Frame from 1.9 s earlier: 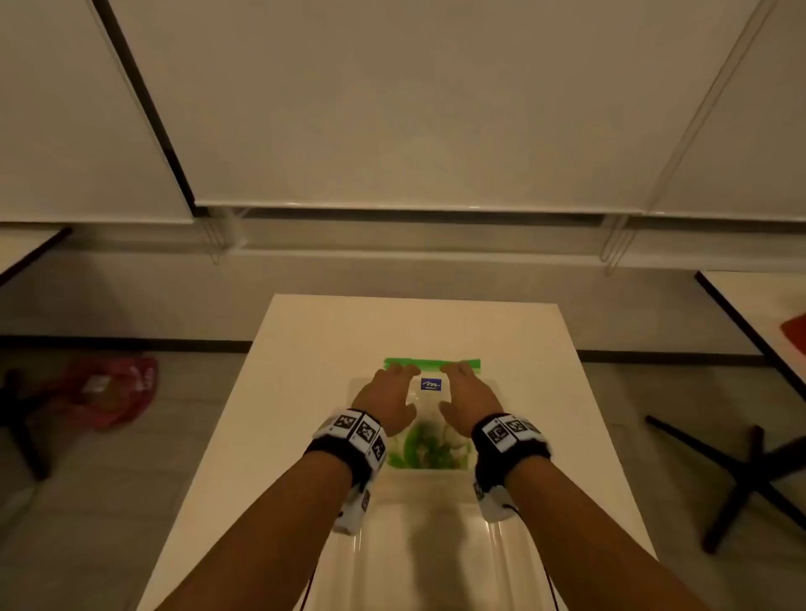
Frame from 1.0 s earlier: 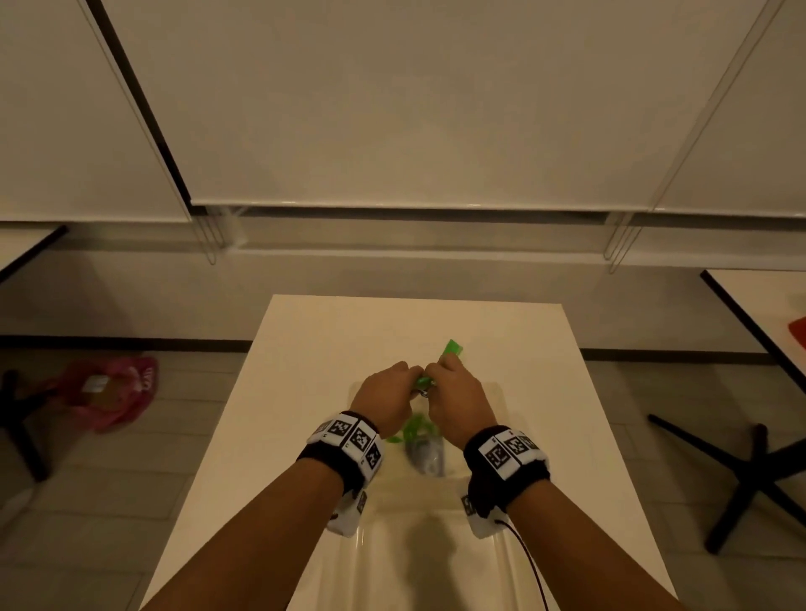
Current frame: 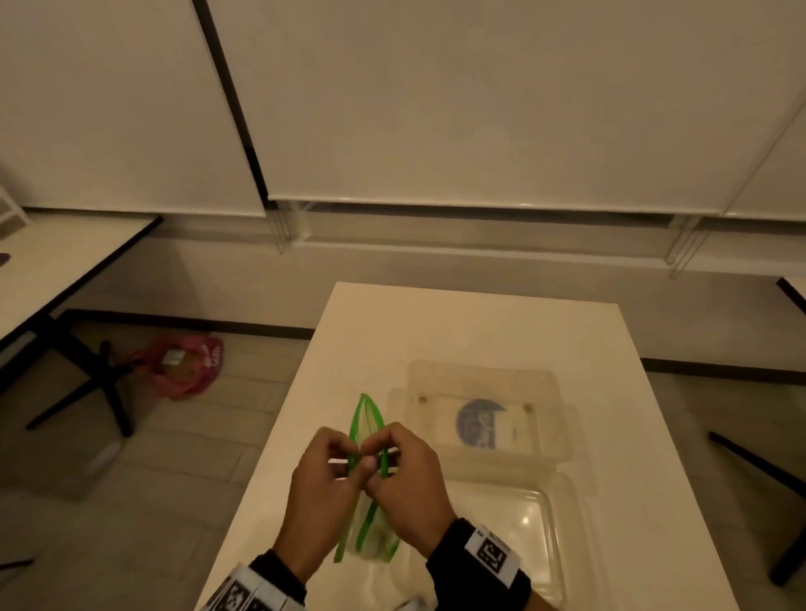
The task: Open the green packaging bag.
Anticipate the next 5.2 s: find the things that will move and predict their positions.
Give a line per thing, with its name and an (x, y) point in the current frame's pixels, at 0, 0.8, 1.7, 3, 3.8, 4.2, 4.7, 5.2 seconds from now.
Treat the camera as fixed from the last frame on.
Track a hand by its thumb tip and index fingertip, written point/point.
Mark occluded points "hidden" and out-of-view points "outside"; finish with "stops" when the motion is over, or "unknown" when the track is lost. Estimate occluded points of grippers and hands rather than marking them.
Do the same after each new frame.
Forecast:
green-rimmed zip packaging bag: (368, 485) (369, 525) (358, 517) (358, 501) (356, 495) (362, 516) (354, 528) (346, 538)
left hand: (369, 457)/(363, 449) (342, 457)/(368, 447) (351, 439)/(354, 461) (334, 489)/(337, 502) (316, 487)/(321, 487) (323, 486)/(328, 488) (324, 523)/(337, 506) (320, 474)/(328, 505)
right hand: (371, 475)/(363, 457) (395, 469)/(376, 471) (390, 488)/(400, 507) (368, 521)/(369, 513) (396, 497)/(381, 481) (388, 489)/(389, 501) (394, 506)/(384, 506) (375, 488)/(372, 475)

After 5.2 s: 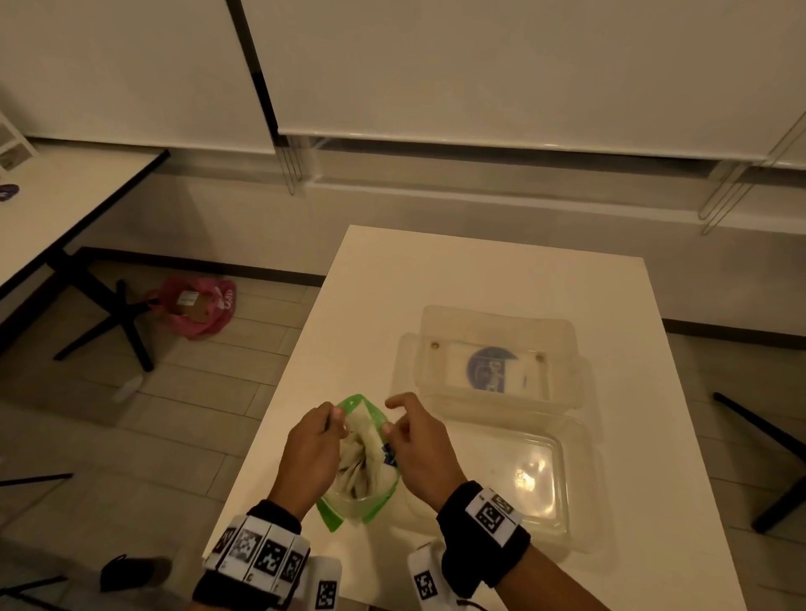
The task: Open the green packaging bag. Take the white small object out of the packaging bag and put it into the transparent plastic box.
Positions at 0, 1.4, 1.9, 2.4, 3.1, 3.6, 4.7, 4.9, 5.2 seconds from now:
green-rimmed zip packaging bag: (359, 464) (360, 462) (351, 442) (344, 432) (376, 442) (385, 425) (385, 421) (384, 421) (398, 445)
left hand: (334, 405)/(342, 434) (360, 396)/(350, 420) (340, 456)/(356, 451) (334, 450)/(344, 434) (344, 454)/(361, 412) (361, 446)/(372, 406) (378, 423)/(369, 395) (377, 425)/(367, 397) (376, 410)/(367, 396)
right hand: (388, 421)/(385, 409) (393, 431)/(385, 443) (373, 447)/(397, 433) (376, 453)/(378, 438) (403, 444)/(388, 427) (411, 428)/(409, 408) (390, 420)/(388, 416) (390, 416)/(393, 416) (411, 383)/(409, 385)

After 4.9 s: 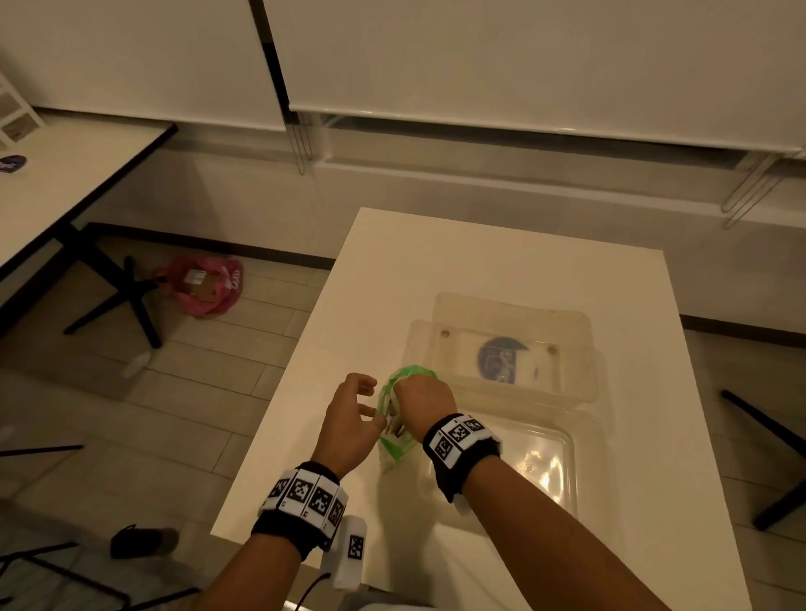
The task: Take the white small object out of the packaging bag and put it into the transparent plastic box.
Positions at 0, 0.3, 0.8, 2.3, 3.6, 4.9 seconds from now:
green-rimmed zip packaging bag: (397, 411) (466, 527) stops
small white sachet: hidden hidden (472, 380) (493, 382) (504, 390) (509, 396)
left hand: (386, 413)/(378, 385) (387, 398)/(379, 384) (466, 386)/(452, 377) (484, 375)/(484, 370) (499, 389)/(504, 383) (496, 377)/(497, 386)
right hand: (400, 404)/(402, 404) (423, 372)/(421, 374) (474, 360)/(472, 368) (502, 380)/(502, 380) (516, 389)/(514, 387) (517, 401)/(508, 397)

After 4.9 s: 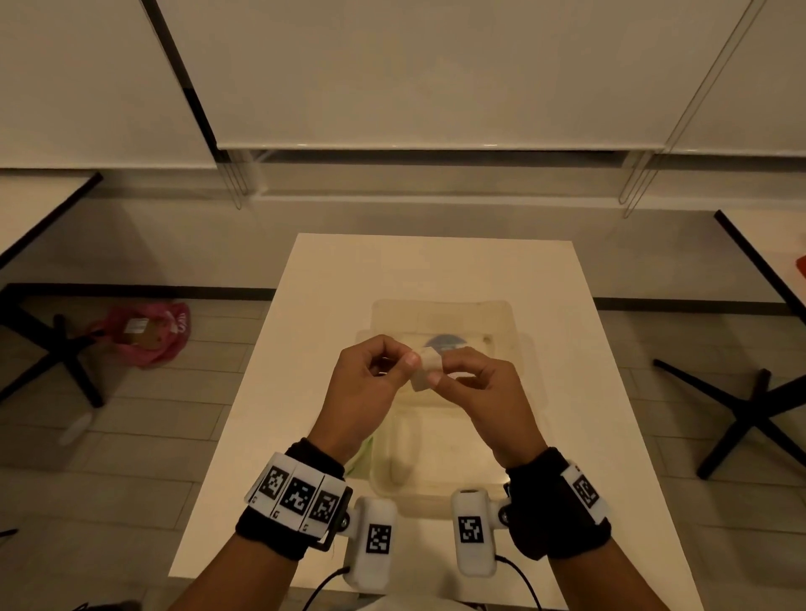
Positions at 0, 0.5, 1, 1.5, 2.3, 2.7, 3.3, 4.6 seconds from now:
small white sachet: (426, 369) (434, 363) (435, 364) (439, 358) (435, 381) (480, 386) hidden hidden
left hand: (414, 356)/(415, 363) (403, 364)/(419, 362) (432, 363)/(432, 358) (406, 345)/(428, 358) (438, 375)/(438, 375) (401, 438)/(403, 433) unknown
right hand: (431, 371)/(425, 371) (444, 360)/(439, 360) (443, 360)/(437, 362) (444, 360)/(447, 362) (440, 361)/(444, 362) (490, 374)/(492, 374) unknown

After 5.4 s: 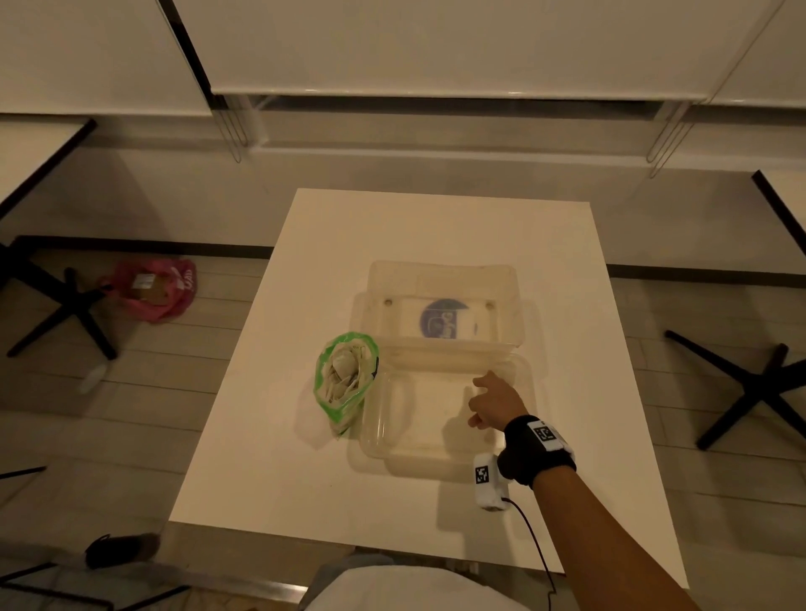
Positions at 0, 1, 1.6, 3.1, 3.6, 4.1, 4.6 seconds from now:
small white sachet: hidden hidden hidden (388, 333) (391, 333) (406, 339) (406, 334)

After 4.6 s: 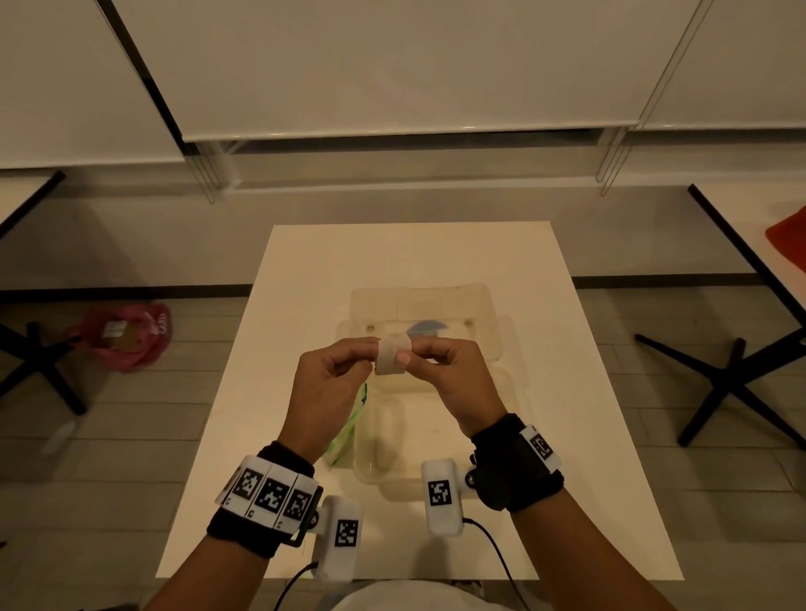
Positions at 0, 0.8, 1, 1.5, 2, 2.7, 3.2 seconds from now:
left hand: (364, 369)/(389, 352) (383, 357)/(389, 351) (382, 362)/(384, 363) (376, 353)/(374, 356) (392, 362)/(391, 357) (387, 343)/(391, 341) (390, 345)/(396, 350)
right hand: (402, 355)/(397, 348) (407, 358)/(404, 360) (403, 362)/(405, 364) (411, 355)/(412, 358) (411, 355)/(410, 355) (408, 358)/(408, 360) (405, 364)/(404, 367)

